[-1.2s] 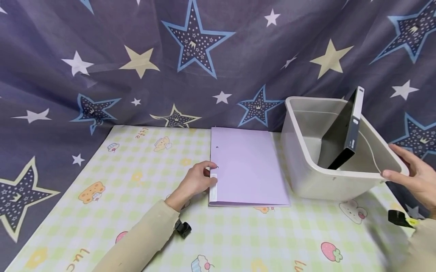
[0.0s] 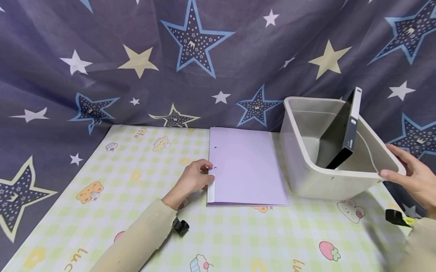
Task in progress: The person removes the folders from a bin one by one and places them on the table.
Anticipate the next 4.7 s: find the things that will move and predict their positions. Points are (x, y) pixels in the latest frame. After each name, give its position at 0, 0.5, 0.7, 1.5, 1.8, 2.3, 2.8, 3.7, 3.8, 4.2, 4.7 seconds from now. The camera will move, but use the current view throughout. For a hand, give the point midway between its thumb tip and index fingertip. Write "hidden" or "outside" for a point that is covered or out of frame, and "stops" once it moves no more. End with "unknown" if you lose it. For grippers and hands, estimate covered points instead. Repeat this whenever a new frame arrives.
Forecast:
left hand: (208, 172) (209, 169) (209, 169) (210, 169) (211, 169) (215, 168) (222, 169) (240, 167) (243, 166) (250, 166) (260, 164)

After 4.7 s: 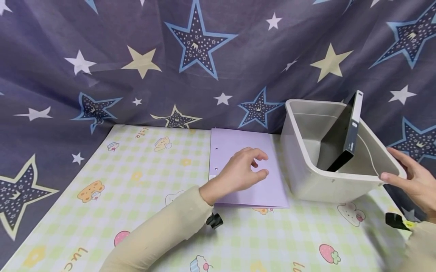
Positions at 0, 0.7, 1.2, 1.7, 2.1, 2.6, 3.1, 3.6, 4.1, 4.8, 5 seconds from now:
black folder with white spine label: (338, 139) (338, 139) (338, 139) (338, 139) (338, 139) (338, 139) (338, 139) (339, 134) (337, 133) (327, 134) (326, 134)
left hand: (261, 165) (273, 164) (282, 163) (292, 163) (303, 159) (316, 156) (337, 154) (346, 157) (340, 152) (323, 144) (322, 142)

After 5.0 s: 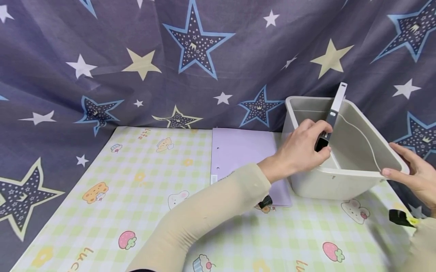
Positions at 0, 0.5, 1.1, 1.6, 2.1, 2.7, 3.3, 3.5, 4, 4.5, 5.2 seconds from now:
black folder with white spine label: (327, 131) (324, 131) (324, 129) (325, 129) (324, 129) (325, 129) (324, 126) (324, 125) (324, 121) (321, 118) (315, 117)
left hand: (322, 139) (323, 135) (320, 134) (323, 132) (317, 132) (316, 131) (317, 128) (316, 126) (309, 120) (302, 117) (289, 118)

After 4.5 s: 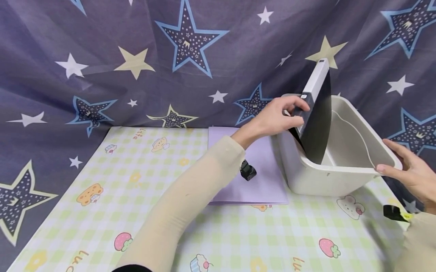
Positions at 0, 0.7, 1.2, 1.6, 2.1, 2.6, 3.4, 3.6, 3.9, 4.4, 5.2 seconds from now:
black folder with white spine label: (315, 116) (310, 116) (307, 116) (305, 118) (306, 120) (306, 119) (306, 119) (306, 119) (305, 119) (305, 120) (302, 120)
left hand: (297, 116) (284, 116) (276, 120) (272, 121) (273, 117) (271, 117) (272, 111) (272, 112) (270, 114) (269, 115) (265, 118)

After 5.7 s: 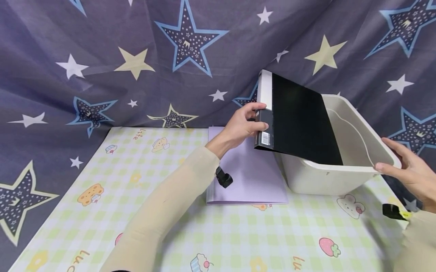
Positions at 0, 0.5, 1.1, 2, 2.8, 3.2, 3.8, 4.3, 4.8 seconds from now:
black folder with white spine label: (297, 119) (293, 120) (294, 123) (293, 122) (286, 121) (279, 120) (270, 125) (261, 130) (252, 132)
left hand: (261, 117) (256, 122) (254, 124) (252, 124) (245, 124) (235, 125) (226, 131) (217, 136) (208, 138)

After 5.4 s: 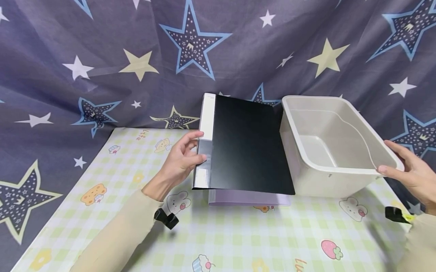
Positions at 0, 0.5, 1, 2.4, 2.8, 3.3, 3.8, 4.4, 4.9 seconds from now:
black folder with white spine label: (242, 142) (230, 145) (217, 149) (188, 157) (179, 160) (173, 161) (168, 161) (165, 160) (169, 160)
left hand: (200, 146) (188, 150) (179, 154) (148, 162) (138, 163) (133, 164) (127, 164) (129, 160) (133, 160)

